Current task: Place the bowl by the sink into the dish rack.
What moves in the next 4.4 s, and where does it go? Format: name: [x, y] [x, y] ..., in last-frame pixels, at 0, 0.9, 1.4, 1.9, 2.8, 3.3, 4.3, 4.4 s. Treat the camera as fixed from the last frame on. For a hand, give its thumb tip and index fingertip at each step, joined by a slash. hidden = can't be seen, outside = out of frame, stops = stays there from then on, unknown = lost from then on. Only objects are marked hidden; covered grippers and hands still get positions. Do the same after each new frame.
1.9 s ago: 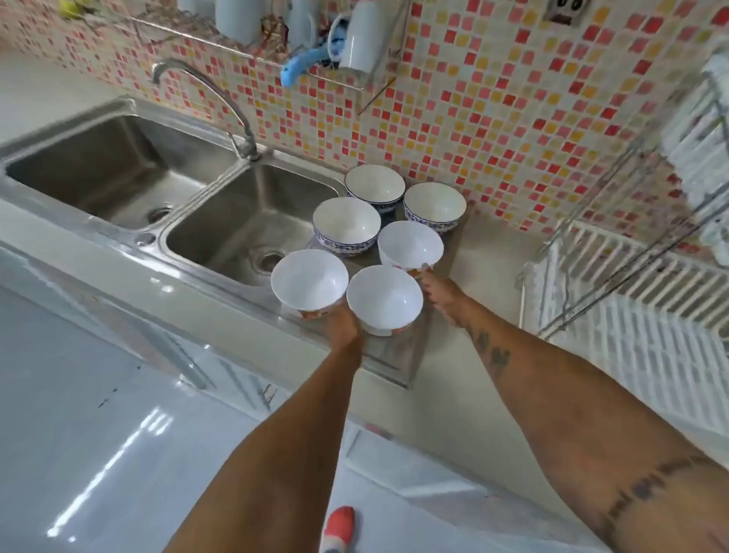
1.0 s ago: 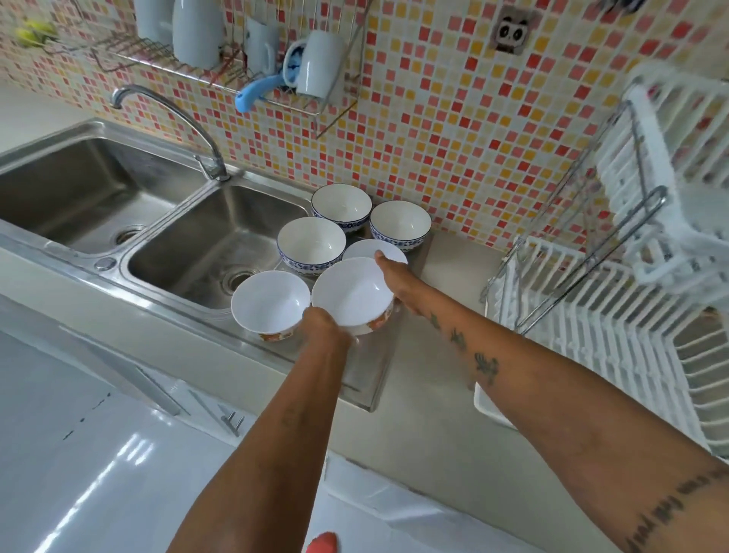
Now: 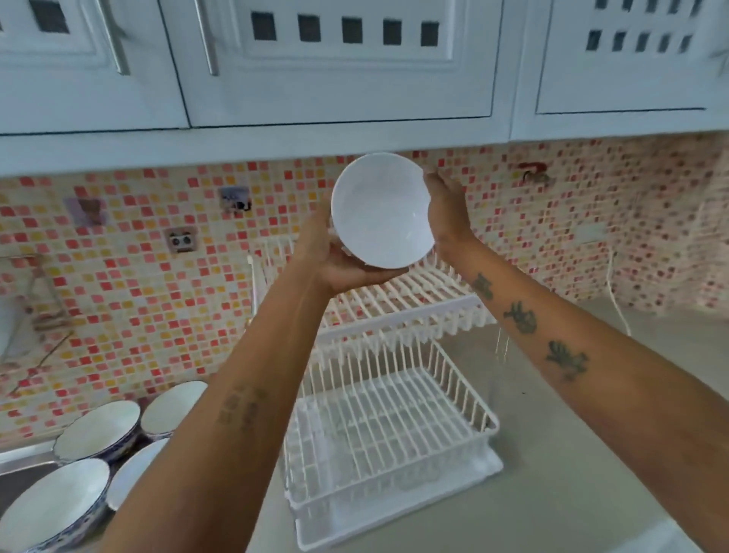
white bowl with cartoon print: [385, 211] [443, 281] [436, 284] [422, 289] stops
white bowl with cartoon print: outside outside outside outside outside outside [204, 235] [266, 219]
left hand: [351, 196]/[383, 212] [446, 302]/[422, 264] [442, 270]/[409, 249] [170, 273]/[153, 274] outside outside [137, 213]/[199, 228] [214, 195]/[262, 214]
right hand: [426, 179]/[409, 197] [445, 262]/[447, 260] [441, 233]/[442, 224] [190, 240]/[181, 257] outside outside [258, 217]/[237, 179] [314, 198]/[294, 163]

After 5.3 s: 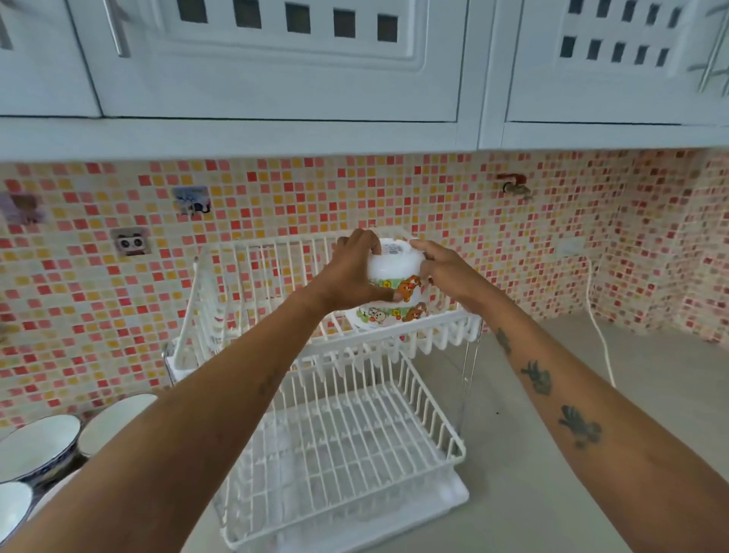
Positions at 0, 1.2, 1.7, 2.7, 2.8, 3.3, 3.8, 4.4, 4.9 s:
white bowl with cartoon print: [391, 277] [386, 297] stops
white bowl with cartoon print: [52, 493] [52, 493] [52, 493] [84, 507] [83, 512] [4, 385] [240, 223] [391, 257] [391, 281]
left hand: [399, 298]/[376, 254] [195, 221]/[203, 244] outside outside/[58, 524] outside/[57, 526] outside [171, 213]/[239, 230] [405, 280]/[370, 232] [400, 311]/[370, 258]
right hand: [423, 271]/[410, 241] [310, 206]/[297, 193] outside [115, 494]/[111, 481] [117, 495]/[108, 485] [59, 372]/[47, 335] [293, 236]/[279, 188] [402, 216]/[401, 238] [397, 254]/[405, 266]

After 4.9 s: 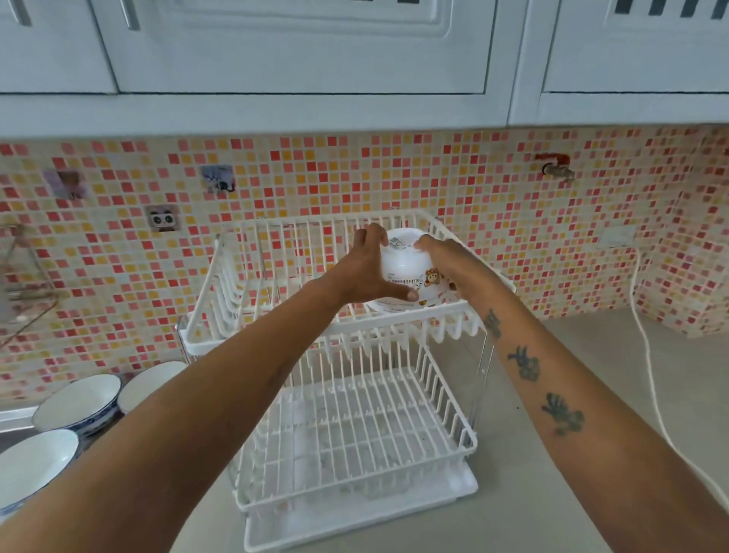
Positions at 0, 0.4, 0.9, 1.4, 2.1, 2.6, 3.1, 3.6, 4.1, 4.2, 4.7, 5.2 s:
blue-patterned ceramic bowl: [34, 468] [34, 468] [34, 468] [34, 468] [34, 468] [19, 474] [27, 475] [14, 424] [44, 250] [100, 239] [268, 248] [298, 290]
left hand: [413, 297]/[386, 241] [412, 298]/[386, 244] [383, 241]/[352, 208] [48, 228]/[71, 244] outside outside outside outside [1, 239]/[74, 234] [51, 219]/[129, 226] [254, 214]/[269, 234] [306, 316]/[280, 267]
right hand: [413, 237]/[423, 250] [415, 239]/[426, 248] [418, 211]/[427, 199] [111, 183]/[114, 175] outside [51, 449]/[73, 437] [65, 459]/[71, 445] [68, 412]/[89, 382] [129, 230]/[135, 198] [184, 220]/[188, 189] [351, 184]/[312, 214] [308, 262]/[317, 277]

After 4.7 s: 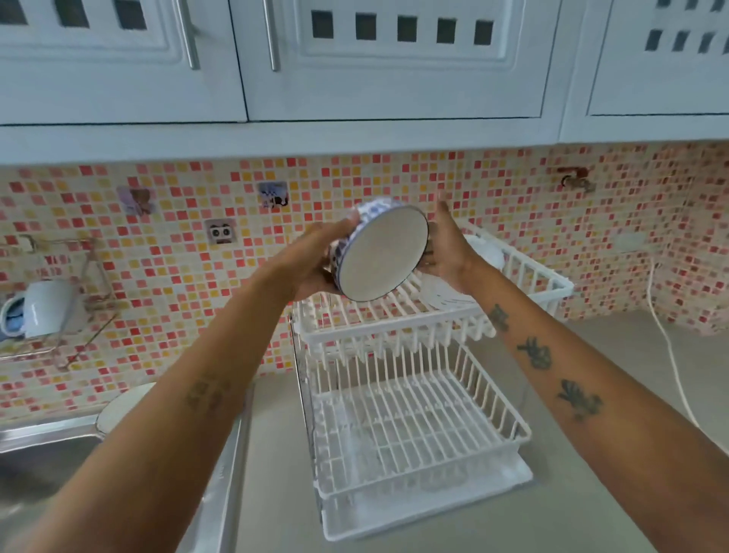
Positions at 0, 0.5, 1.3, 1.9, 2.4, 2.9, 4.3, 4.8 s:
blue-patterned ceramic bowl: [379, 250] [389, 288] [374, 314] stops
blue-patterned ceramic bowl: [123, 407] [123, 407] [123, 407] [123, 407] [123, 407] [143, 372] [264, 202] [412, 240]
left hand: [359, 222]/[363, 239] [393, 312]/[365, 269] [384, 277]/[341, 224] [125, 317]/[132, 325] [160, 405]/[168, 422] [189, 400]/[194, 422] [237, 219]/[296, 228] [404, 257]/[361, 209]
right hand: [440, 195]/[400, 221] [387, 265]/[388, 279] [387, 267]/[396, 252] [134, 292]/[131, 291] [205, 387]/[221, 385] [220, 393]/[236, 386] [324, 215]/[321, 185] [412, 185]/[391, 229]

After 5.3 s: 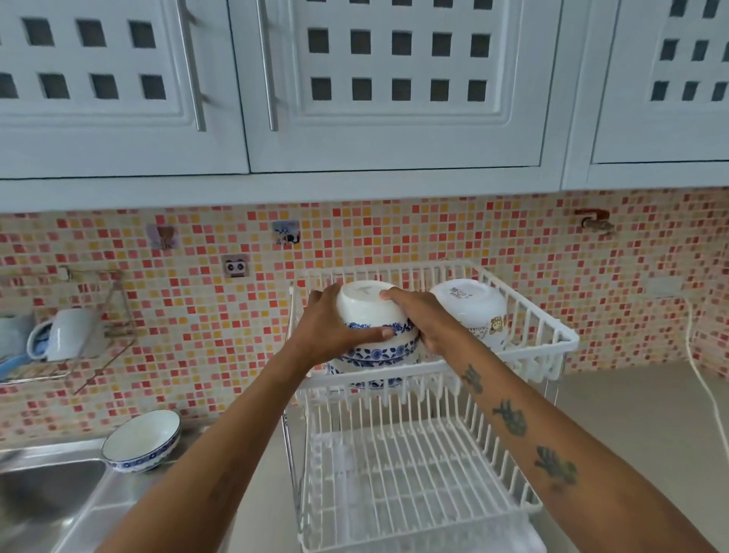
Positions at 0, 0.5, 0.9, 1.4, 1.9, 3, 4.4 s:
blue-patterned ceramic bowl: [374, 323] [373, 330] [364, 336] [374, 349] stops
blue-patterned ceramic bowl: [141, 440] [141, 440] [141, 440] [141, 440] [141, 440] [141, 439] [218, 285]
left hand: [388, 331]/[345, 284] [387, 351]/[349, 301] [360, 308]/[331, 282] [161, 340]/[172, 352] [51, 427]/[52, 450] [131, 456]/[126, 457] [153, 265]/[232, 284]
right hand: [379, 294]/[380, 304] [379, 308]/[384, 313] [363, 288]/[379, 278] [146, 277]/[146, 275] [109, 380]/[121, 387] [149, 449]/[172, 435] [272, 300]/[270, 251]

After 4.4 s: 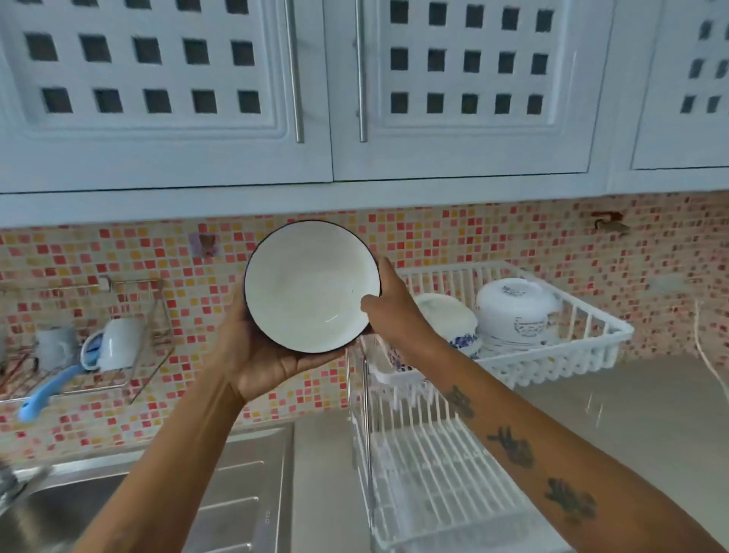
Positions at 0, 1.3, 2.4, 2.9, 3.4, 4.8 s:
blue-patterned ceramic bowl: [312, 286] [456, 280] [445, 310] [443, 314] [440, 314] [432, 318]
left hand: [260, 269]/[322, 286] [481, 293]/[426, 261] [475, 339]/[419, 280] [471, 344]/[417, 288] [463, 303]/[406, 281] [421, 278]/[395, 299]
right hand: [364, 300]/[356, 253] [492, 218]/[459, 248] [455, 290]/[453, 302] [455, 295]/[450, 308] [457, 290]/[451, 304] [452, 285]/[450, 307]

